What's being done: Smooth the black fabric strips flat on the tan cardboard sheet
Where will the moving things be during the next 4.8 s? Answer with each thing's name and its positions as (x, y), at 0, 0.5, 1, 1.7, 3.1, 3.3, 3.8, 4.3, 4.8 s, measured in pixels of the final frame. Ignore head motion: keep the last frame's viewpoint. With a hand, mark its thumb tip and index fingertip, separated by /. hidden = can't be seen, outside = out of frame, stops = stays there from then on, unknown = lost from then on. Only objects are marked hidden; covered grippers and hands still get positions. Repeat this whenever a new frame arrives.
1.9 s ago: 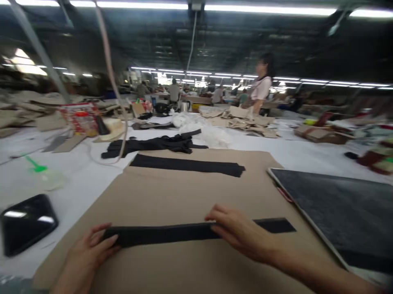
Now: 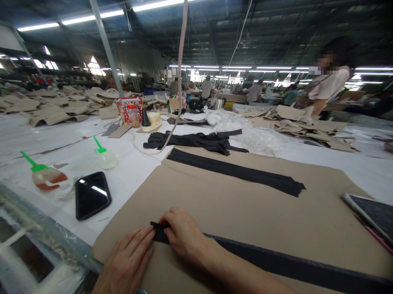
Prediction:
black fabric strip: (251, 255) (250, 254) (248, 253) (239, 250) (255, 252) (256, 252) (262, 255) stops
left hand: (150, 253)/(156, 232) (150, 251)/(158, 229) (149, 251)/(157, 228) (139, 249)/(150, 229) (145, 239)/(164, 228) (147, 239)/(167, 228) (145, 240)/(173, 229) (161, 241)/(185, 230) (176, 246)/(198, 234)
right hand: (168, 229)/(159, 227) (168, 229)/(159, 227) (168, 233)/(158, 232) (167, 236)/(155, 230) (178, 238)/(174, 238) (180, 240)/(176, 237) (195, 243)/(190, 241) (203, 246)/(198, 243) (220, 251)/(219, 252)

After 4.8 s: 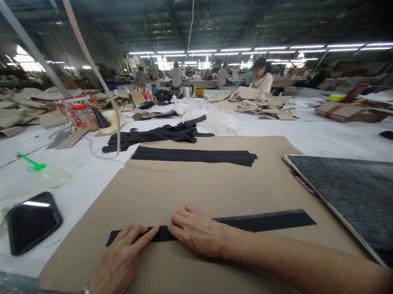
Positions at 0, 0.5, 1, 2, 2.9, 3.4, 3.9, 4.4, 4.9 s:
black fabric strip: (214, 226) (211, 228) (209, 231) (226, 230) (233, 231) (233, 232) (237, 231) (243, 230) (249, 229)
left hand: (137, 243)/(159, 225) (136, 244)/(161, 226) (136, 241)/(161, 226) (195, 237)/(220, 223) (227, 235)/(246, 224) (223, 233)/(254, 223) (227, 231)/(249, 224) (234, 232)/(258, 224) (238, 231)/(260, 224)
right hand: (177, 234)/(177, 235) (196, 233)/(198, 235) (219, 231)/(221, 234) (248, 232)/(246, 232) (262, 231)/(262, 233) (280, 232)/(278, 233) (299, 233)/(292, 232) (315, 234)/(304, 230) (333, 233)/(320, 230)

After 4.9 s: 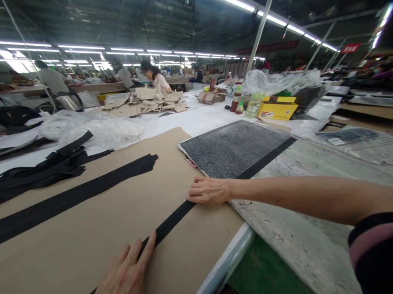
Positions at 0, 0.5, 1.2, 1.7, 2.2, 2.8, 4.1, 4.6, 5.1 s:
black fabric strip: (132, 256) (129, 262) outside outside outside (44, 233) (49, 212) hidden hidden
left hand: (129, 264)/(154, 233) (129, 266)/(154, 234) outside/(121, 258) outside unknown
right hand: (194, 200)/(193, 201) (203, 190)/(197, 191) (166, 238)/(145, 235) (152, 276)/(128, 256) (147, 252)/(136, 247) (126, 193)/(122, 191) (99, 193)/(99, 195) (189, 195)/(188, 194) (233, 196)/(229, 191)

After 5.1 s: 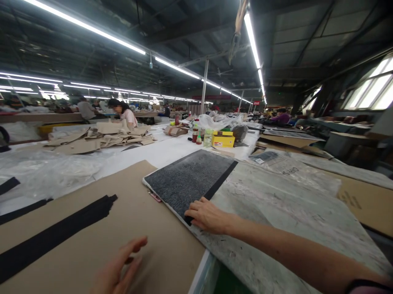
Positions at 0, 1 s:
left hand: (146, 252)/(151, 237) (179, 226)/(187, 211)
right hand: (192, 223)/(189, 219) (198, 209)/(195, 209)

